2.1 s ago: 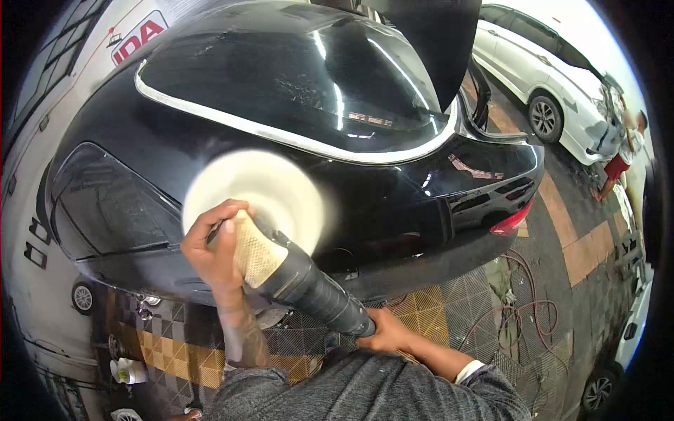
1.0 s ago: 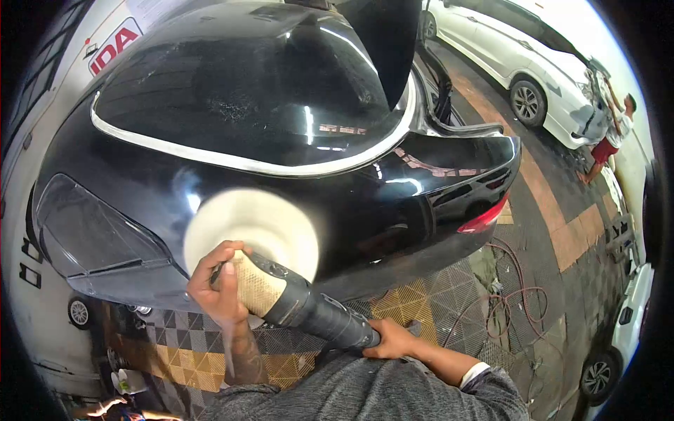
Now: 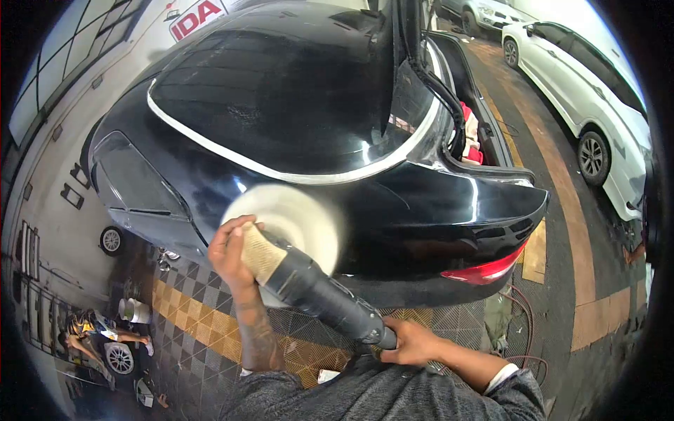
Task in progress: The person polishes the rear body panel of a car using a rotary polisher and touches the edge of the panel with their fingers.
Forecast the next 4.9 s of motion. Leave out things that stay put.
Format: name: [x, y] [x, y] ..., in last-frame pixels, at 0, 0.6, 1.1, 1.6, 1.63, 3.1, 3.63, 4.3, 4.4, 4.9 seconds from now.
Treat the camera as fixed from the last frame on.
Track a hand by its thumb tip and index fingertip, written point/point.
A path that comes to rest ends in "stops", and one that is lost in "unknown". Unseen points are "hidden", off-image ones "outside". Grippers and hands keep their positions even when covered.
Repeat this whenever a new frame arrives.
rotary polisher with white pad: [291, 265] [435, 250] [333, 269] [434, 263] [447, 262] [465, 290] [530, 255] [560, 242] [560, 242] [567, 243]
left hand: [239, 228]/[247, 218] [428, 177]/[433, 175] [286, 222]/[294, 213] [426, 201]/[429, 193] [446, 199]/[447, 190] [480, 280]/[487, 268] [511, 187]/[506, 184] [550, 173]/[544, 173] [550, 174]/[544, 173] [563, 178]/[554, 177]
right hand: [380, 354]/[381, 327] [466, 378]/[466, 355] [415, 369]/[411, 341] [462, 389]/[463, 365] [467, 389]/[468, 368] [475, 364]/[476, 348] [549, 347]/[532, 333] [565, 337]/[553, 339] [565, 337]/[554, 339] [570, 333]/[559, 336]

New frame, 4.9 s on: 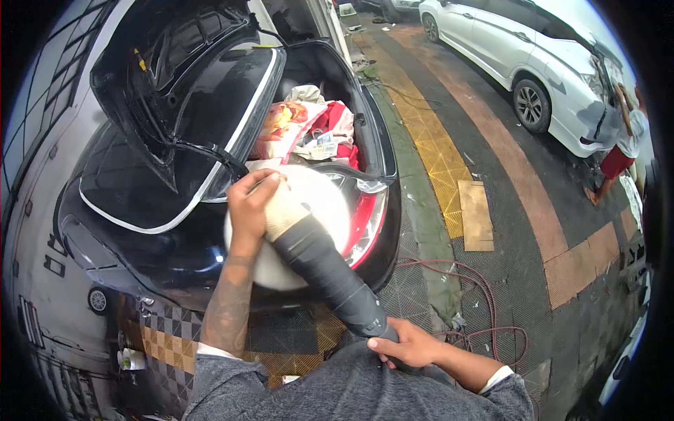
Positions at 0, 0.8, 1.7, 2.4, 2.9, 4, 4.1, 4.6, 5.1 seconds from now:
rotary polisher with white pad: [302, 242] [306, 255] [345, 262] [366, 242] [369, 238] [376, 223] [372, 228] [358, 248] [354, 263]
left hand: [277, 177]/[284, 176] [273, 201]/[279, 196] [342, 228]/[339, 219] [361, 203]/[354, 195] [364, 197]/[359, 192] [377, 184]/[372, 178] [375, 189]/[369, 183] [344, 235]/[340, 223] [354, 255]/[341, 253]
right hand: [370, 342]/[373, 342] [381, 324]/[379, 336] [403, 336]/[404, 324] [445, 292]/[440, 283] [448, 288]/[442, 279] [447, 281]/[443, 274] [443, 281]/[439, 274] [439, 284]/[428, 274] [432, 291]/[423, 279]

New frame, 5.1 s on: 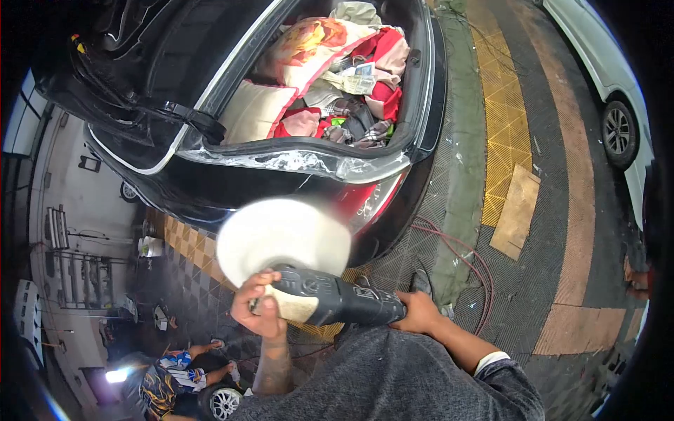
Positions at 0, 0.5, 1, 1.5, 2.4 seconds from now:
rotary polisher with white pad: [302, 276] [348, 276] [364, 258] [366, 255] [201, 347]
left hand: [269, 300]/[261, 287] [344, 280]/[336, 272] [379, 259]/[372, 248] [389, 250]/[383, 239] outside
right hand: [392, 323]/[395, 301] [424, 312]/[418, 293] [432, 300]/[430, 287] [423, 307]/[418, 290] [312, 354]/[291, 332]

